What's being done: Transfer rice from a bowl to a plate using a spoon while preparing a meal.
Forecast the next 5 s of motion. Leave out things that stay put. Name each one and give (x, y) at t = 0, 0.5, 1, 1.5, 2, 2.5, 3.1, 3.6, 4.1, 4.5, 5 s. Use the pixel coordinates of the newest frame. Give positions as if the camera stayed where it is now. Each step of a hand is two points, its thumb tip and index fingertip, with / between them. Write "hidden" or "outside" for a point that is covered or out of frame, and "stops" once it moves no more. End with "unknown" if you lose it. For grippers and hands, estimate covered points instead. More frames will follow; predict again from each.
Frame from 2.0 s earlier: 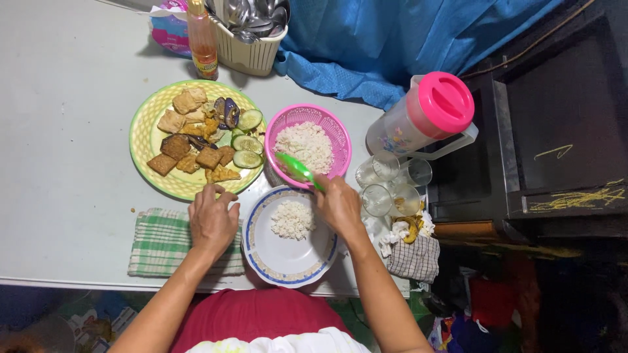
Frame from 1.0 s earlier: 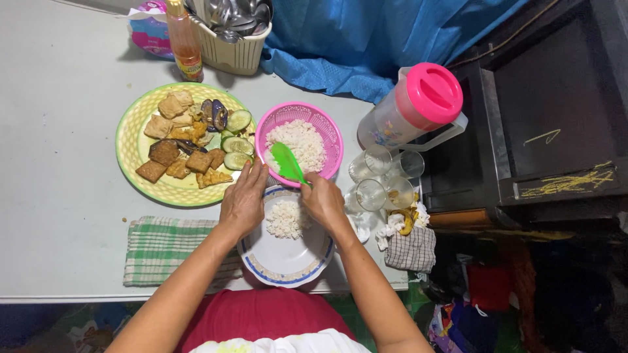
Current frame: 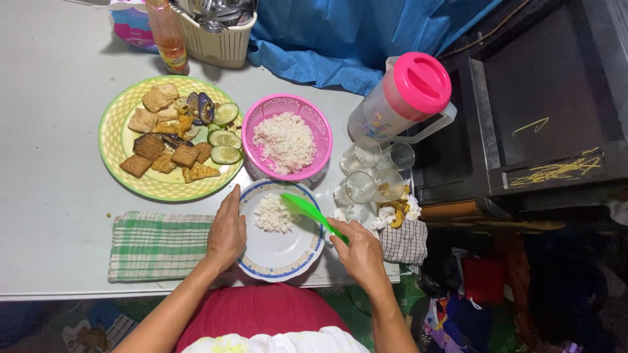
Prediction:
green plastic rice spoon: (310, 212) (305, 219) (305, 216) (315, 187) (281, 148) (274, 140) (288, 161) (279, 157) (305, 206) (305, 206) (292, 217)
left hand: (240, 218)/(237, 187) (235, 219)/(233, 187) (236, 219)/(234, 188) (240, 214)/(235, 184) (253, 192)/(257, 163) (245, 196)/(258, 164) (243, 197)/(261, 165) (245, 203)/(264, 168) (240, 217)/(240, 186) stops
right hand: (334, 237)/(329, 221) (329, 245)/(323, 226) (333, 243)/(325, 222) (340, 216)/(334, 200) (298, 174)/(294, 162) (290, 165)/(287, 150) (304, 180)/(302, 174) (299, 176)/(295, 166) (328, 227)/(321, 212) (329, 229)/(321, 213) (323, 241)/(315, 222)

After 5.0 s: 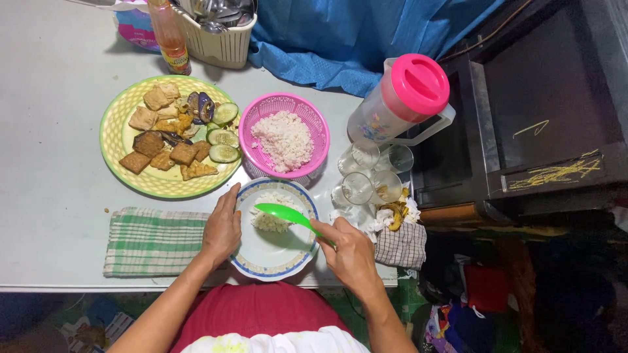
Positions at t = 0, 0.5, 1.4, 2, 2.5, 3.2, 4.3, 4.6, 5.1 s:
green plastic rice spoon: (289, 216) (287, 212) (302, 205) (313, 193) (305, 162) (277, 153) (296, 213) (292, 215) (300, 224)
left hand: (235, 213)/(238, 184) (236, 214)/(239, 184) (235, 213)/(237, 183) (236, 212)/(237, 184) (260, 193)/(265, 167) (252, 201)/(268, 167) (234, 212)/(239, 182) stops
right hand: (320, 241)/(312, 221) (315, 235)/(304, 222) (323, 229)/(318, 215) (337, 220)/(332, 205) (324, 181)/(320, 172) (293, 173)/(291, 164) (319, 235)/(316, 219) (318, 238)/(314, 221) (325, 245)/(321, 228)

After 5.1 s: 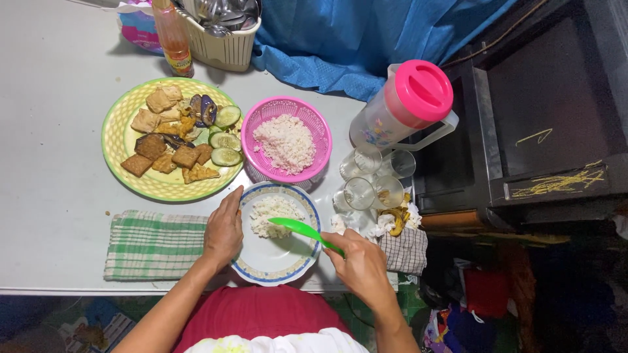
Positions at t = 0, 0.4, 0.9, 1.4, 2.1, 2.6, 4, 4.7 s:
green plastic rice spoon: (302, 229) (294, 224) (308, 232) (314, 172) (277, 147) (299, 164) (301, 218) (292, 222)
left hand: (236, 215)/(241, 187) (236, 215)/(241, 187) (236, 215)/(241, 188) (242, 204)/(244, 178) (250, 195)/(262, 167) (247, 200)/(261, 166) (237, 219)/(239, 189) (239, 218)/(241, 188)
right hand: (327, 251)/(323, 234) (319, 246)/(315, 228) (335, 252)/(328, 235) (336, 200)/(331, 183) (296, 170)/(290, 159) (320, 178)/(313, 171) (328, 244)/(320, 226) (316, 248)/(309, 232)

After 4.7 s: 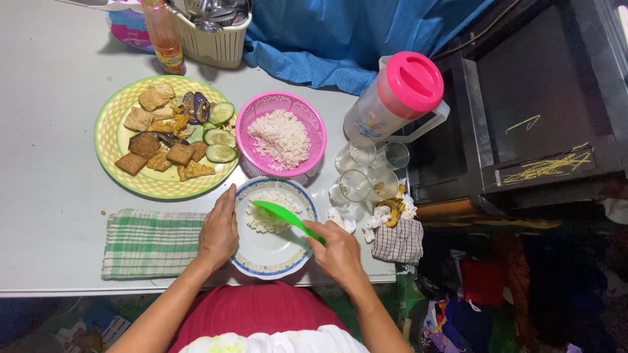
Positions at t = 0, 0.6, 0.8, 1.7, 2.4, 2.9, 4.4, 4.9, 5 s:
green plastic rice spoon: (286, 216) (303, 219) (299, 224) (292, 210) (304, 204) (306, 200) (301, 201) (279, 204) (279, 207)
right hand: (310, 240)/(303, 225) (329, 240)/(324, 225) (325, 244)/(319, 228) (318, 232)/(307, 219) (327, 227)/(318, 213) (328, 224)/(322, 208) (327, 222)/(317, 210) (307, 225)/(296, 211) (308, 228)/(295, 214)

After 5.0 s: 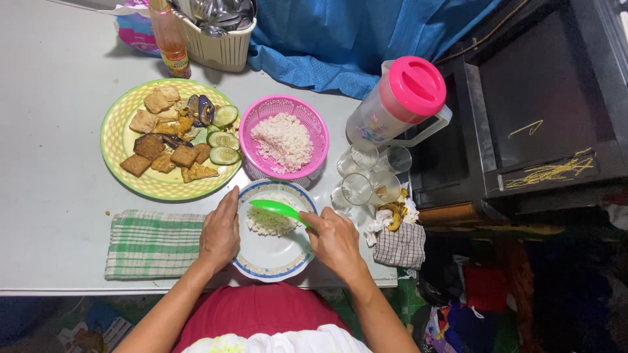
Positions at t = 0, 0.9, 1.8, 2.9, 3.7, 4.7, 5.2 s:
green plastic rice spoon: (282, 210) (285, 209) (303, 222) (313, 217) (310, 202) (272, 207) (281, 209)
right hand: (310, 230)/(297, 217) (313, 232)/(301, 218) (332, 241)/(321, 231) (337, 237)/(330, 229) (331, 227)/(326, 215) (304, 208)/(292, 210) (314, 224)/(303, 214)

